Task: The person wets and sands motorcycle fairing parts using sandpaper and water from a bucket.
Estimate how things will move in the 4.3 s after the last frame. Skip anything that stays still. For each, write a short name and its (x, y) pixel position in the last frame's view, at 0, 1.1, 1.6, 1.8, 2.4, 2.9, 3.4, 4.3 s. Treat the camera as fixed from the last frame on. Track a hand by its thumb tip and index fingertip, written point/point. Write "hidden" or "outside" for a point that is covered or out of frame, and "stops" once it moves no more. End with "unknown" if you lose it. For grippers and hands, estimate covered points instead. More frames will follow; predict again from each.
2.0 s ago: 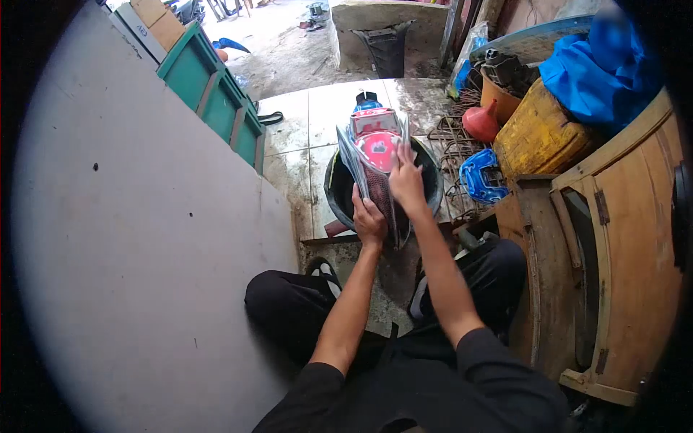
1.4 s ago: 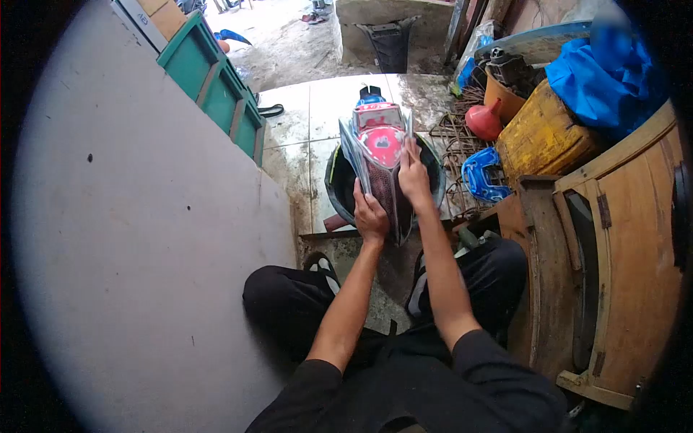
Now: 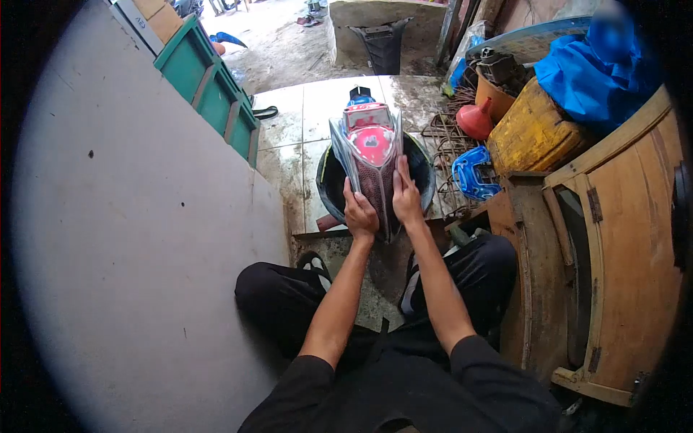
reddish-brown sandpaper piece: (402, 161) (401, 152) (401, 189) (401, 181) (400, 157) (401, 192) (403, 176) (404, 169)
right hand: (396, 173)/(400, 155) (396, 159)/(400, 145) (393, 201)/(398, 184) unknown

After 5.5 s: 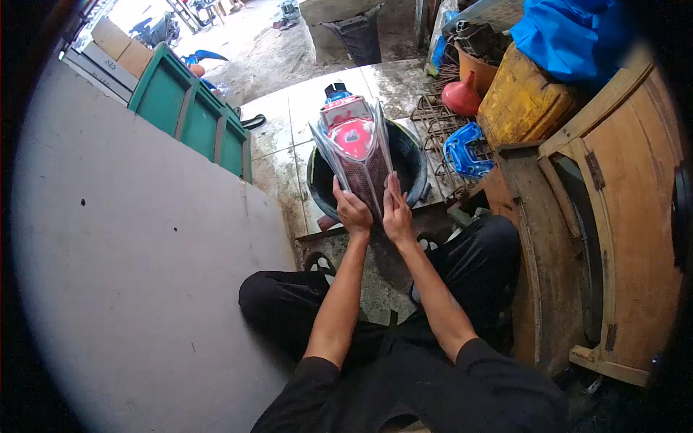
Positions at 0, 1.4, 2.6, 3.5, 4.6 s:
reddish-brown sandpaper piece: (392, 178) (391, 160) (391, 171) (376, 122) (383, 125)
right hand: (387, 191)/(390, 171) (385, 170)/(389, 153) (384, 181)/(391, 165) (365, 132)/(369, 119) (384, 132)/(377, 120)

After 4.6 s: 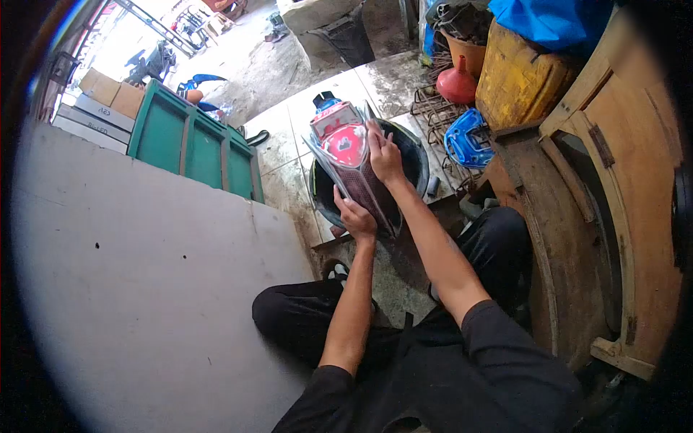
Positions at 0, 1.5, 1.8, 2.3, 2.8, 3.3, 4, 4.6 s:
red and grey motorcycle fairing: (352, 162) (350, 156) (335, 159) (355, 163) stops
reddish-brown sandpaper piece: (372, 128) (331, 160) (337, 168) (363, 161) (382, 157) (397, 153) (383, 150) (388, 141)
left hand: (346, 199)/(337, 188) (346, 198)/(332, 187) (346, 188)/(314, 166) (353, 192)/(330, 184) stops
right hand: (374, 136)/(367, 124) (329, 166)/(325, 155) (331, 172)/(324, 172) (400, 151)/(389, 159) (387, 165)/(380, 175) (393, 149)/(382, 150) (384, 151)/(386, 144) (390, 139)/(388, 133)

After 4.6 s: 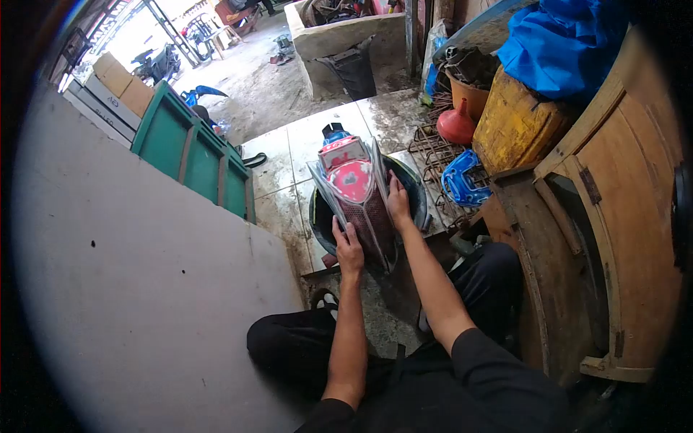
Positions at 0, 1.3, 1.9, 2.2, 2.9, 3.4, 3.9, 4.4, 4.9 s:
reddish-brown sandpaper piece: (391, 176) (366, 168) (362, 172) (386, 161) (372, 175) (373, 194) (373, 172) (370, 176) (365, 216)
right hand: (394, 175)/(390, 170) (380, 165)/(371, 167) (379, 173)/(377, 166) (402, 157)/(391, 161) (368, 192)/(367, 169) (368, 214)/(367, 193) (367, 184)/(370, 165) (367, 193)/(368, 172) (359, 234)/(360, 213)

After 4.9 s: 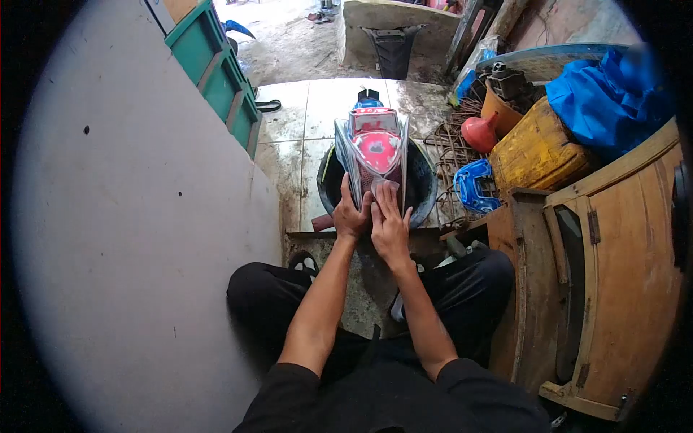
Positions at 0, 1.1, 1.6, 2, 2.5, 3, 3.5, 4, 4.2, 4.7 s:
reddish-brown sandpaper piece: (384, 187) (379, 134) (385, 181) (385, 147) (390, 216) (396, 168) (402, 176) (395, 214) (403, 166) (400, 170)
left hand: (370, 191)/(345, 172) (363, 191)/(344, 174) (355, 192)/(344, 175) (357, 191)/(345, 176) (366, 192)/(344, 175) stops
right hand: (374, 204)/(379, 183) (371, 146)/(375, 134) (377, 198)/(378, 178) (381, 159)/(380, 145) (379, 233)/(384, 212) (383, 187)/(391, 165) (394, 189)/(401, 170) (387, 232)/(392, 211) (397, 176)/(401, 159) unknown

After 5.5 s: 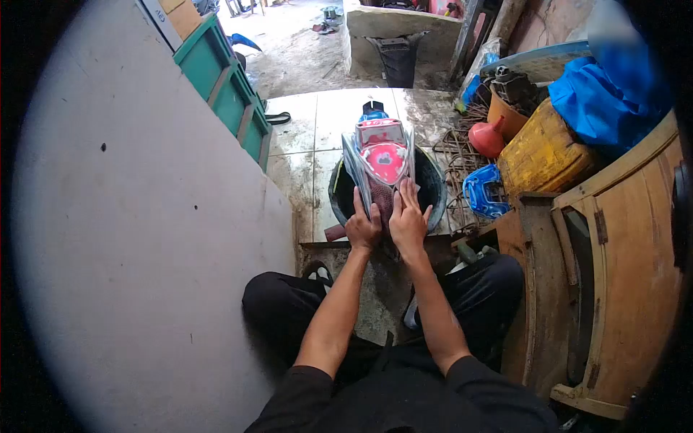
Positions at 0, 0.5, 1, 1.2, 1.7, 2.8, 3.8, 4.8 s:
reddish-brown sandpaper piece: (405, 185) (406, 191) (412, 184) (413, 167) (415, 170) (411, 179) (413, 167) (412, 177)
right hand: (397, 194)/(405, 180) (396, 202)/(405, 185) (403, 191)/(409, 177) (406, 172)/(409, 160) (407, 177)/(411, 165) (406, 184)/(409, 174) (409, 170)/(412, 162) (407, 181)/(409, 172)

